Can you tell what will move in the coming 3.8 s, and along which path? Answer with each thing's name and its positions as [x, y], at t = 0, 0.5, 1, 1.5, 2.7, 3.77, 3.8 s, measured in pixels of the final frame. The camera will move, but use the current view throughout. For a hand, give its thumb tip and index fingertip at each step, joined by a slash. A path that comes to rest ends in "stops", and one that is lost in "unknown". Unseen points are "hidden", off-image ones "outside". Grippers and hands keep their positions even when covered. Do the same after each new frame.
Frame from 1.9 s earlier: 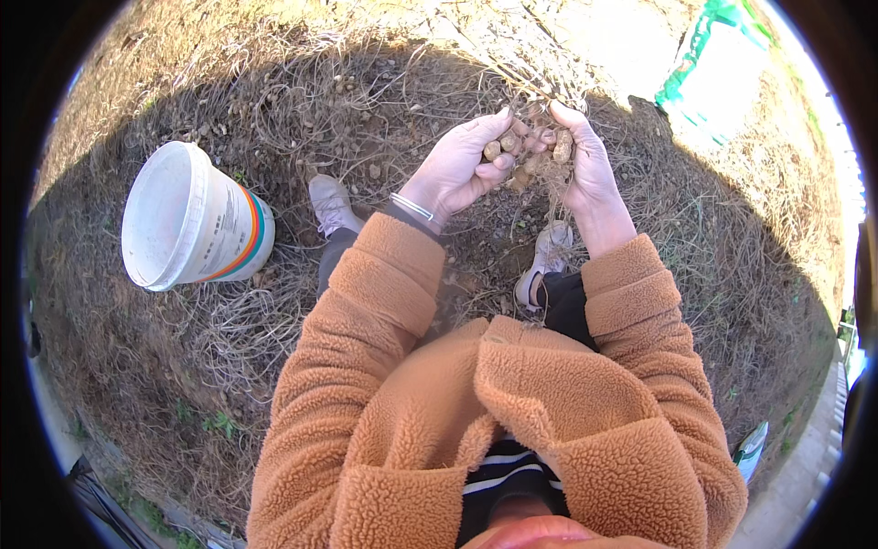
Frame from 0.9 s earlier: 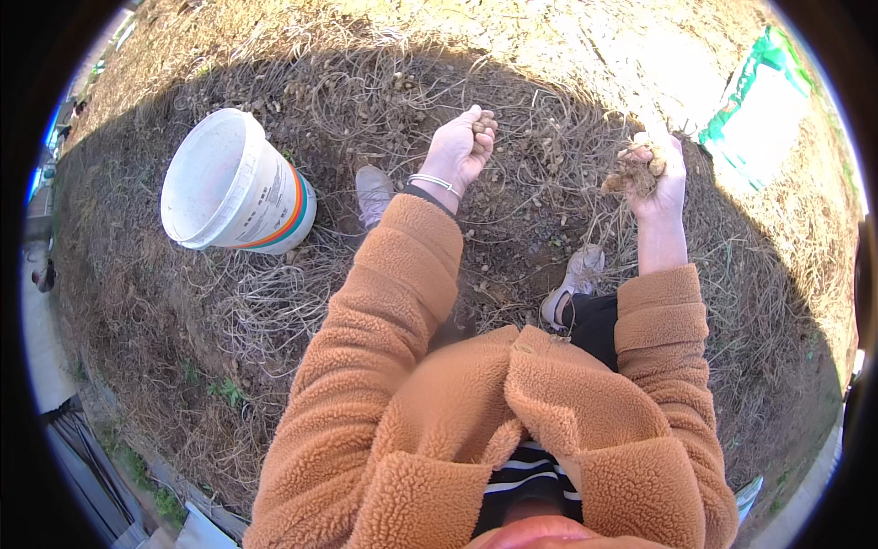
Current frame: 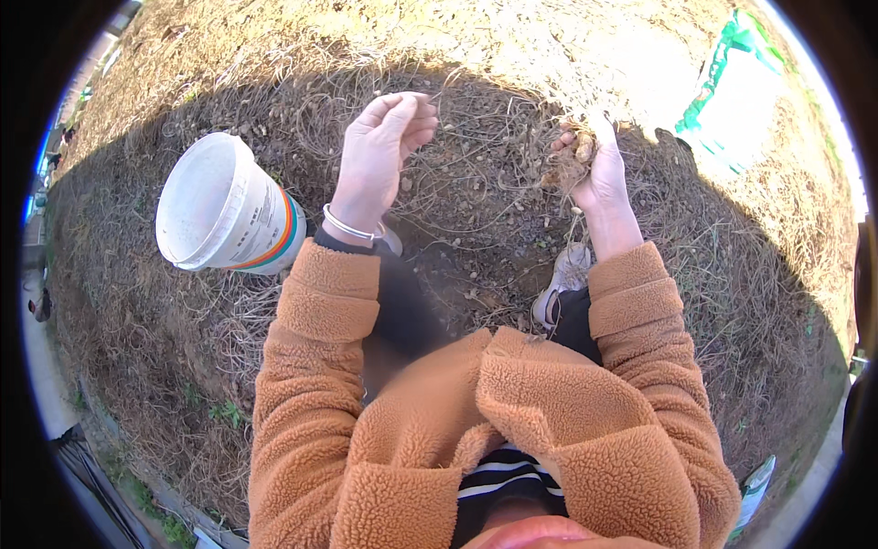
dried peanut plant: [572, 148] [580, 133] [624, 160] [607, 160] [588, 164] [553, 142] [553, 140]
left hand: [396, 107]/[410, 102] [562, 155]/[553, 153] [466, 109]/[480, 119] [569, 175]/[570, 177] [560, 168]/[564, 170] [565, 153]/[557, 128] [564, 154]/[559, 129]
right hand: [597, 114]/[580, 115] [571, 123]/[576, 118] [648, 114]/[628, 126] [633, 113]/[613, 129] [607, 125]/[573, 130] [579, 126]/[541, 114] [581, 126]/[543, 114]

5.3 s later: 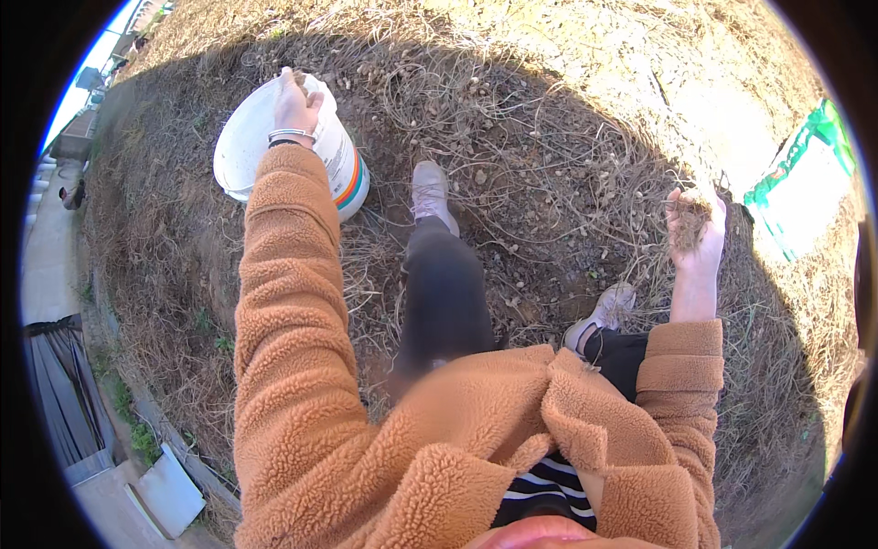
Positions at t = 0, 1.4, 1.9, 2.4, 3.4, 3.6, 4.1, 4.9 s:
dried peanut plant: [689, 217] [650, 189] [672, 203] [673, 176] hidden hidden hidden hidden
left hand: [292, 71]/[304, 77] [649, 209]/[652, 193] [640, 187]/[639, 209] [601, 165]/[609, 163] [551, 133]/[559, 129] [564, 142]/[571, 137] [585, 150]/[591, 148] [602, 169]/[609, 169]
right hand: [713, 190]/[701, 185] [675, 178]/[642, 155] [686, 188]/[659, 174] [666, 173]/[677, 161] outside [698, 503]/[691, 507] [640, 205]/[640, 195] [636, 168]/[633, 162]

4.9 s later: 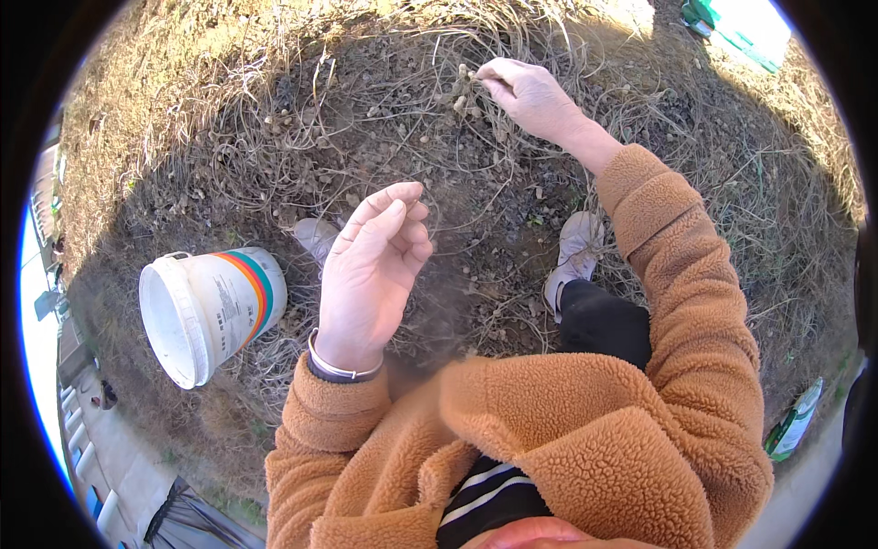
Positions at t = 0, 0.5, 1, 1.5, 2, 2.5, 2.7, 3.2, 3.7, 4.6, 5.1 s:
dried peanut plant: [487, 93] [500, 101] [497, 137] [424, 169] [453, 227] [483, 230] [488, 224] [503, 226] [457, 218] [536, 234] [514, 242]
left hand: [389, 208]/[409, 187] [393, 205]/[410, 185] [395, 179]/[433, 173] [413, 186]/[441, 174] [353, 198]/[387, 188] [417, 216]/[443, 193] [440, 232]/[450, 198] [465, 258]/[468, 230] [417, 235]/[413, 200] [373, 221]/[393, 195] [446, 240]/[465, 202]
right hand: [497, 85]/[490, 77] [516, 109]/[505, 80] [535, 167]/[503, 135] [509, 328]/[495, 269] [497, 198]/[488, 196] [476, 251]/[465, 210] [485, 229]/[493, 186] [487, 212]/[493, 190] [706, 242]/[685, 103] [543, 210]/[486, 191] [497, 235]/[456, 198]

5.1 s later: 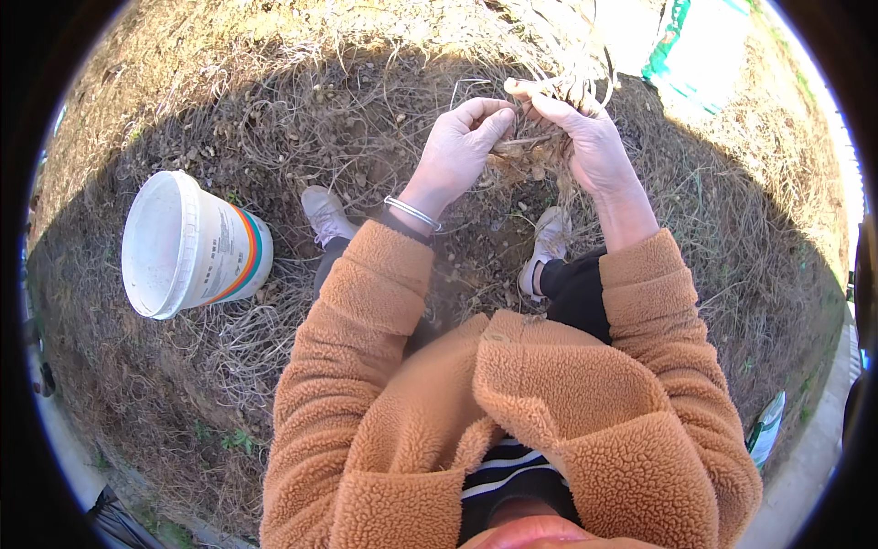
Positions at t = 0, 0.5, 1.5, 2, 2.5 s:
dried peanut plant: [542, 135] [555, 138] [583, 151] [570, 151] [578, 157]
handful of peanut pods: hidden [484, 135] [505, 175] [521, 192] [493, 155]
left hand: [511, 116]/[517, 108] [491, 115]/[503, 107] [513, 119]/[539, 147] [534, 132]/[557, 140] [490, 119]/[483, 120]
right hand: [550, 94]/[529, 84] [581, 78]/[584, 100] [618, 71]/[623, 102] [608, 70]/[605, 89] [595, 76]/[609, 108]

